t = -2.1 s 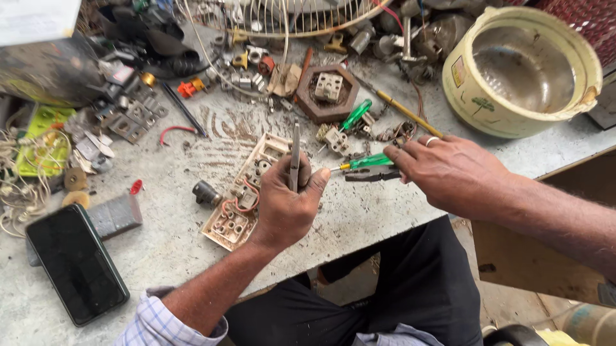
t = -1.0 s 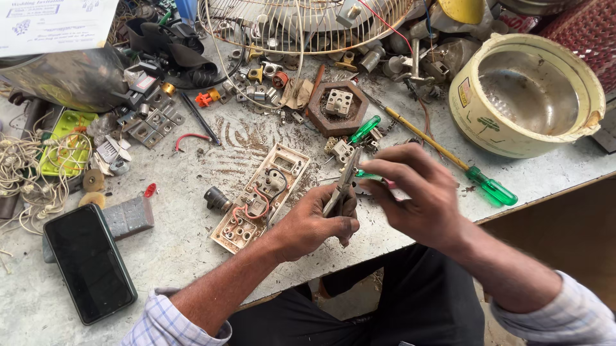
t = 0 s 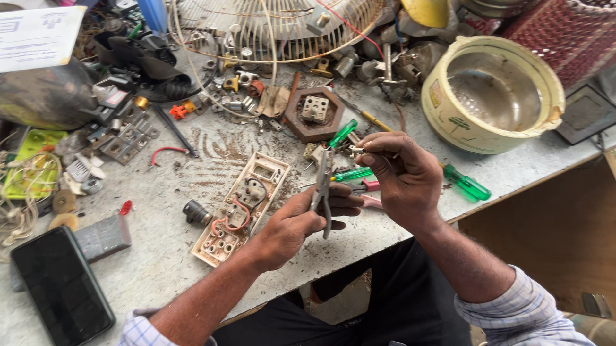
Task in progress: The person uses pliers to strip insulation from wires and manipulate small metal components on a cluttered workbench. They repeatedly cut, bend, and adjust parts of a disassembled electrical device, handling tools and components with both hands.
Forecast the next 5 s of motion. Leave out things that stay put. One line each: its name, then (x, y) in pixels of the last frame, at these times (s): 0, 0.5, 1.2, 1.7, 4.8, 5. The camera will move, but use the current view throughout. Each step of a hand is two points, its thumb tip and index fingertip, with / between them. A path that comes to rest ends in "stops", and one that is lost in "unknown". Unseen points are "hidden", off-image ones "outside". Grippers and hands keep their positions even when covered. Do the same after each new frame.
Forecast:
grey long-nose pliers: (323, 185) (312, 181) (340, 182) (335, 182) (322, 177) (316, 181)
small brass contact piece: (356, 151) (552, 147) hidden hidden hidden hidden
left hand: (321, 225)/(350, 188) (311, 210)/(338, 188) (331, 223)/(348, 200) (326, 223)/(345, 198) (328, 191)/(346, 182) (327, 189)/(342, 186)
right hand: (366, 157)/(368, 147) (566, 149)/(574, 147) (488, 108)/(486, 101) (518, 153)/(518, 146) unknown

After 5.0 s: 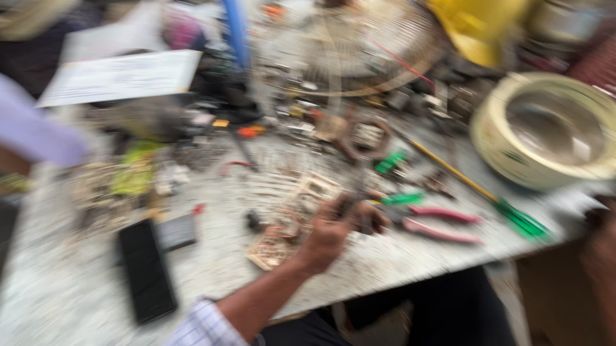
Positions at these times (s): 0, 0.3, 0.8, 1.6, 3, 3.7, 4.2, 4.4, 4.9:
grey long-nose pliers: (354, 197) (342, 199) (334, 195) (324, 196) (280, 151) (271, 155) stops
small brass contact piece: hidden (601, 202) (521, 226) hidden hidden hidden hidden hidden hidden
left hand: (364, 205)/(379, 204) (350, 210)/(366, 201) (339, 207)/(354, 196) (329, 208)/(343, 203) (290, 161)/(307, 151) (282, 161)/(301, 157) (283, 164)/(300, 166) stops
right hand: (588, 193)/(598, 187) (615, 204)/outside (520, 233)/(529, 225) (546, 286)/(539, 276) (394, 259)/(374, 243) (347, 214)/(347, 203) (412, 211)/(412, 200) (426, 210)/(426, 198) (409, 185)/(404, 173)

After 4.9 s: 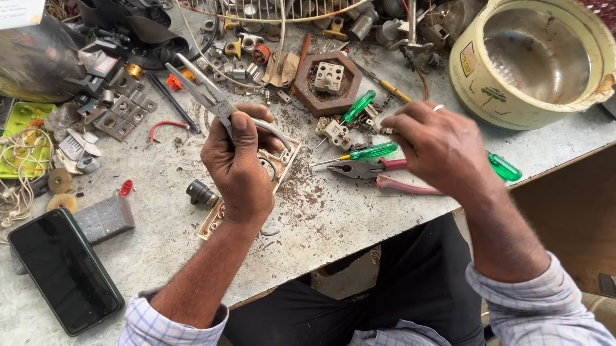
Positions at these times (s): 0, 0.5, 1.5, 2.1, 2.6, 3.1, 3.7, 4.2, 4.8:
grey long-nose pliers: (222, 110) (223, 114) (221, 111) (205, 110) (113, 99) (99, 90) (104, 88) (166, 92) (187, 88)
left hand: (240, 117)/(261, 116) (239, 116)/(257, 102) (238, 117)/(257, 106) (221, 119)/(251, 119) (139, 113)/(173, 113) (140, 95)/(158, 96) (147, 92)/(158, 93) (201, 97)/(200, 96) (223, 95)/(219, 100)
right hand: (391, 135)/(385, 122) (390, 127)/(387, 120) (391, 127)/(377, 117) (509, 140)/(530, 112) (370, 184)/(368, 152) (325, 196)/(314, 173) (293, 195)/(285, 179) (294, 213)/(287, 186) (290, 235)/(298, 186)

